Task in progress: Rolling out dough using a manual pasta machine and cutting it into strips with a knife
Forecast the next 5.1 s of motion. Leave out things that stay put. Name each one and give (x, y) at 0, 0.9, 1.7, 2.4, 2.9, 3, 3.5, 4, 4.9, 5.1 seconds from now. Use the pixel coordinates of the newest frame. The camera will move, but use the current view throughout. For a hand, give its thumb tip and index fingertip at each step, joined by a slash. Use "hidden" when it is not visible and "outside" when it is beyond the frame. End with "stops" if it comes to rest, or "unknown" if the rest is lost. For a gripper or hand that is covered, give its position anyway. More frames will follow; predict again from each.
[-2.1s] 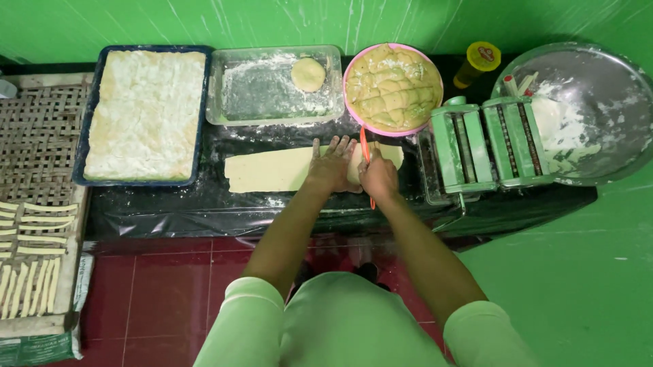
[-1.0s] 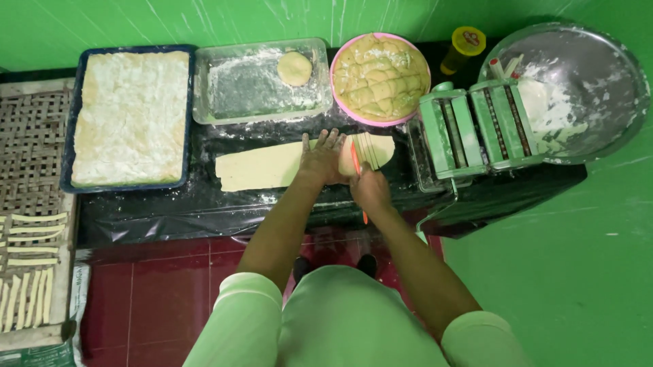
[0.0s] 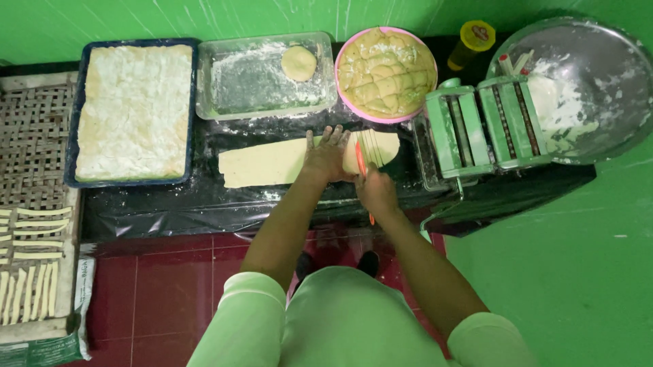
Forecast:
orange knife: (364, 175) (357, 151) (361, 178) (362, 174) (359, 147) (360, 151) (356, 153) (360, 175) (362, 184) (358, 168)
right hand: (359, 177)/(366, 177) (354, 153)/(361, 148) (359, 179)/(363, 178) (354, 177)/(363, 176) (357, 150)/(364, 144) (358, 151)/(362, 148) (354, 154)/(360, 147) (358, 177)/(364, 174) (361, 187)/(366, 189) (356, 168)/(361, 166)

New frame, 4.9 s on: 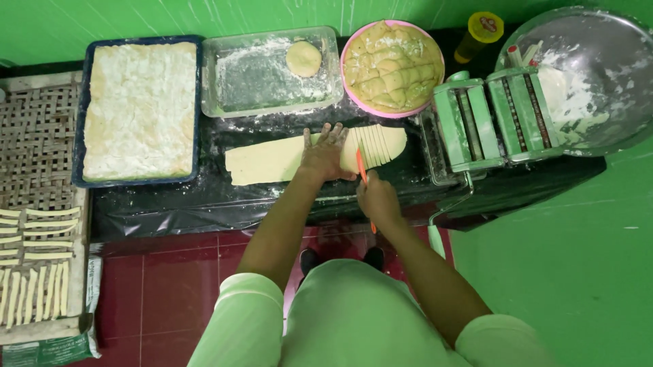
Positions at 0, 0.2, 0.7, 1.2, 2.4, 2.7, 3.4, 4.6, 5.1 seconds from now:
orange knife: (364, 180) (360, 164) (358, 147) (355, 148) (366, 194) (360, 167) (355, 148) (360, 182) (361, 185)
right hand: (364, 184)/(369, 185) (358, 165)/(363, 163) (356, 148)/(362, 144) (354, 149)/(358, 146) (364, 197)/(371, 199) (358, 167)/(362, 165) (353, 153)/(357, 153) (359, 185)/(364, 186) (360, 188)/(364, 189)

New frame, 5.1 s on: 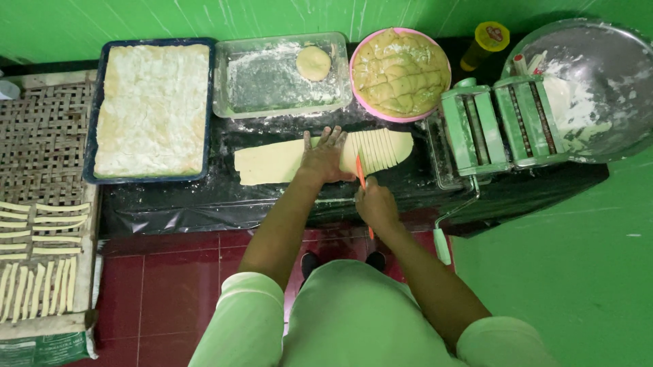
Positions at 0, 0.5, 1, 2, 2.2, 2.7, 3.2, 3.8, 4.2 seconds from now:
orange knife: (363, 187) (356, 150) (356, 151) (361, 184) (361, 184) (360, 175) (356, 149) (355, 160) (359, 175)
right hand: (363, 189)/(367, 191) (351, 157)/(361, 145) (353, 154)/(358, 150) (358, 186)/(364, 185) (359, 187)/(364, 186) (358, 176)/(364, 175) (355, 150)/(360, 147) (352, 162)/(357, 157) (356, 176)/(360, 175)

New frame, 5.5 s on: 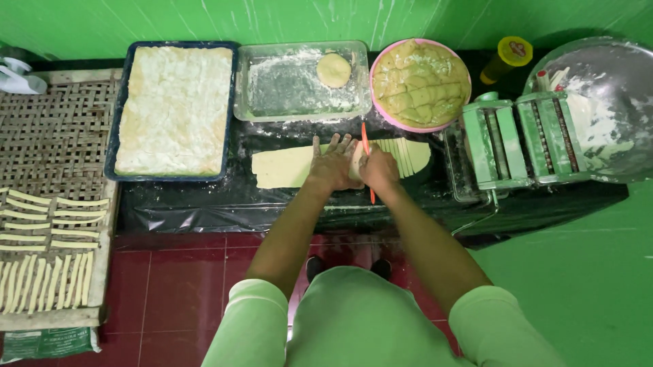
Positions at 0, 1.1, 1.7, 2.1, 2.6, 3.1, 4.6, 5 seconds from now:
orange knife: (367, 155) (370, 180) (374, 205) (372, 187) (366, 157) (364, 162) (367, 169) (365, 161)
right hand: (365, 158)/(369, 155) (366, 181)/(369, 180) (373, 207)/(376, 212) (368, 187)/(373, 187) (363, 159)/(367, 157) (361, 161)/(363, 161) (364, 169)/(366, 171) (361, 163)/(365, 160)

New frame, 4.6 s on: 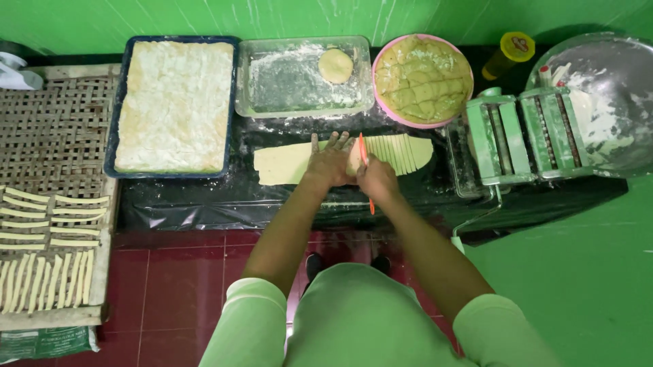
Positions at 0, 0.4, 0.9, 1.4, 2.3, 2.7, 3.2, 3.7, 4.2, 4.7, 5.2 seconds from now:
orange knife: (366, 165) (365, 157) (363, 166) (365, 186) (365, 171) (363, 154) (360, 158) (364, 180) (365, 191) (363, 174) (359, 156)
right hand: (364, 165)/(366, 167) (360, 159)/(364, 156) (360, 169)/(362, 166) (362, 188)/(365, 189) (361, 170)/(364, 170) (360, 157)/(364, 152) (357, 158)/(360, 157) (362, 180)/(363, 181) (364, 192)/(365, 194) (360, 176)/(364, 175) (354, 158)/(357, 158)

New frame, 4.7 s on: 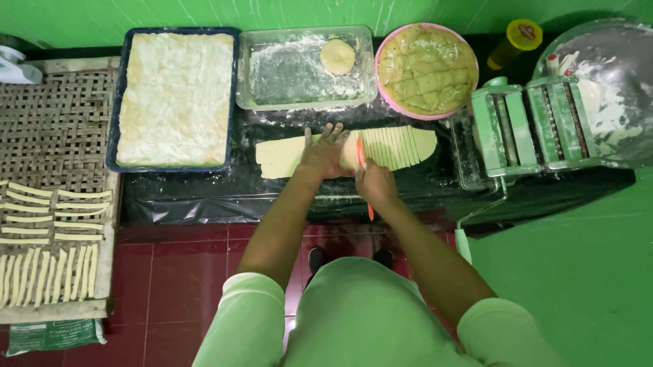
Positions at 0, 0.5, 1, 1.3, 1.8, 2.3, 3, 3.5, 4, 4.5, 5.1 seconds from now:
orange knife: (364, 169) (360, 150) (358, 153) (361, 165) (362, 181) (365, 187) (357, 151) (355, 150) (359, 174) (362, 185) (357, 142)
left hand: (355, 174)/(347, 134) (355, 174)/(346, 130) (353, 175)/(346, 133) (354, 174)/(346, 134) (355, 177)/(347, 134) (353, 175)/(345, 133) (336, 152)/(337, 120) (343, 175)/(337, 130) stops
right hand: (361, 170)/(365, 170) (355, 153)/(358, 153) (353, 157)/(357, 151) (356, 165)/(360, 162) (360, 182)/(364, 184) (363, 191)/(366, 192) (354, 151)/(357, 151) (353, 149)/(355, 148) (356, 176)/(360, 178) (359, 188)/(364, 191) (354, 142)/(358, 141)

